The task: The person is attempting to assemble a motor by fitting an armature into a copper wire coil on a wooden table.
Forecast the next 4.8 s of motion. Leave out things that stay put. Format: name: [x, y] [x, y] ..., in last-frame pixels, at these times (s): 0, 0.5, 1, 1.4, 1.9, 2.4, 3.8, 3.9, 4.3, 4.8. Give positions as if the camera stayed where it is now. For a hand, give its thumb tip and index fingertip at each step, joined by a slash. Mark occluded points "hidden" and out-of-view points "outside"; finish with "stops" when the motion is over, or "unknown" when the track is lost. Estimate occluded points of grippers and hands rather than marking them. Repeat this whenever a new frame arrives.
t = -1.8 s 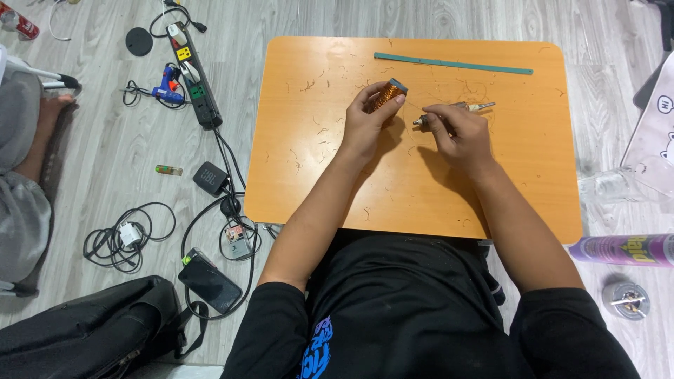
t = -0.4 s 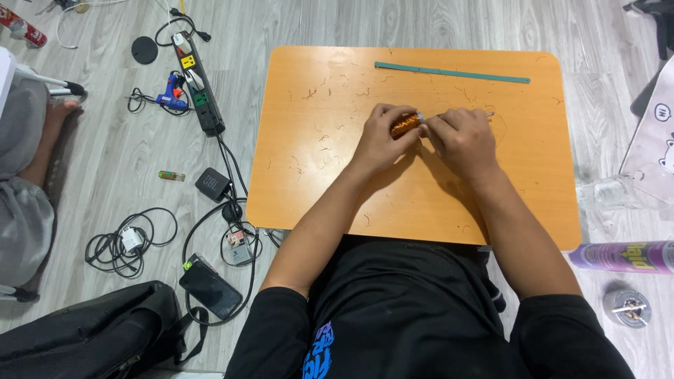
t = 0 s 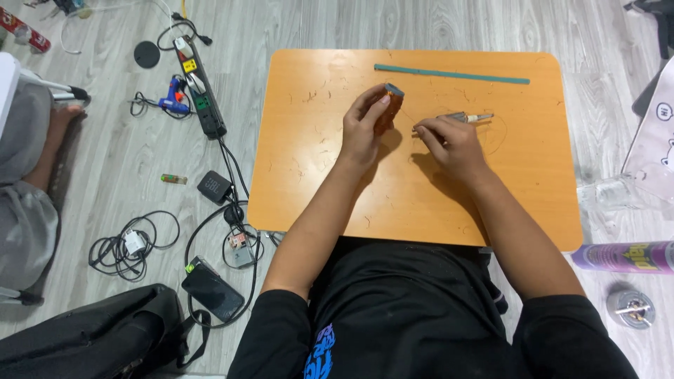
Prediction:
copper wire coil on gray tube: [388, 107] [401, 129] [414, 155] [398, 122] [388, 111] [400, 126] [411, 139] [405, 133] [396, 119] [408, 143]
left hand: [388, 95]/[384, 86] [395, 116]/[409, 106] [424, 156]/[428, 150] [414, 124]/[408, 104] [385, 95]/[384, 86] [395, 108]/[405, 100] [420, 123]/[426, 123] [409, 116]/[414, 110] [391, 100]/[399, 91] [412, 125]/[421, 120]
right hand: [417, 126]/[415, 129] [436, 116]/[432, 120] [425, 130]/[434, 120] [434, 125]/[433, 115] [420, 135]/[413, 135] [419, 124]/[428, 136] [427, 120]/[435, 132] [422, 123]/[426, 130] [420, 119]/[416, 123] [431, 112]/[431, 123]

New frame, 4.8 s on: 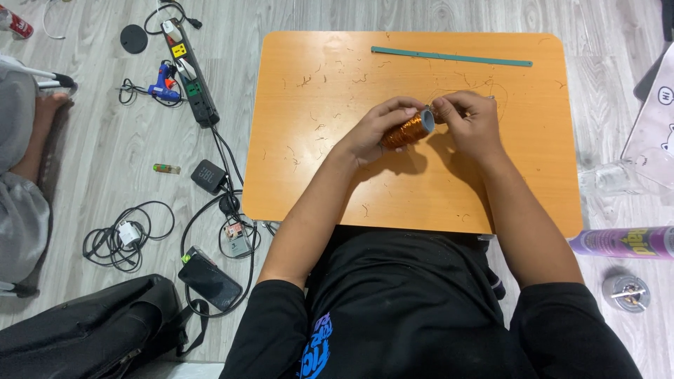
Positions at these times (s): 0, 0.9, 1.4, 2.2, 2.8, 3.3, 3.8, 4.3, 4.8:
copper wire coil on gray tube: [409, 130] [393, 108] [391, 107] [394, 109] [401, 116] [398, 111] stops
left hand: [413, 111]/[422, 105] [396, 89]/[400, 83] [394, 88]/[399, 81] [398, 90]/[402, 85] [407, 98]/[410, 87] [400, 92]/[404, 82] [401, 93]/[405, 85] [398, 90]/[402, 82] [395, 88]/[402, 81]
right hand: [432, 97]/[432, 108] [449, 86]/[446, 98] [470, 78]/[461, 95] [437, 100]/[439, 83] [433, 101]/[439, 79] [417, 116]/[426, 94] [421, 108]/[425, 107] [457, 87]/[460, 76] [407, 120]/[418, 109]

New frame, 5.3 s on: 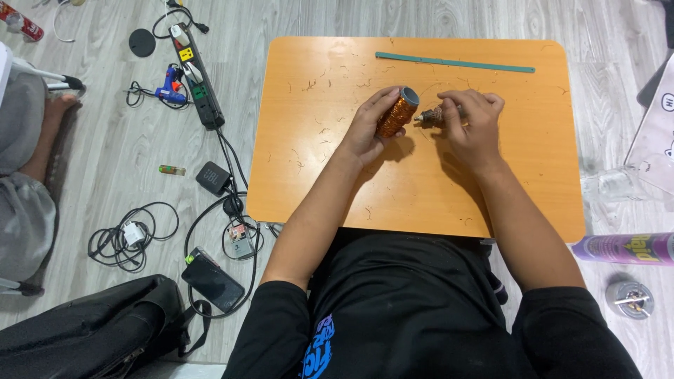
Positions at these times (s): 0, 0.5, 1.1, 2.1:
copper wire coil on gray tube: [398, 113] [406, 127] [392, 112] [405, 129]
left hand: [395, 92]/[404, 88] [407, 106]/[418, 106] [383, 96]/[399, 86] [406, 125]/[414, 112]
right hand: [443, 99]/[438, 97] [466, 91]/[454, 82] [457, 93]/[443, 86] [453, 98]/[442, 89]

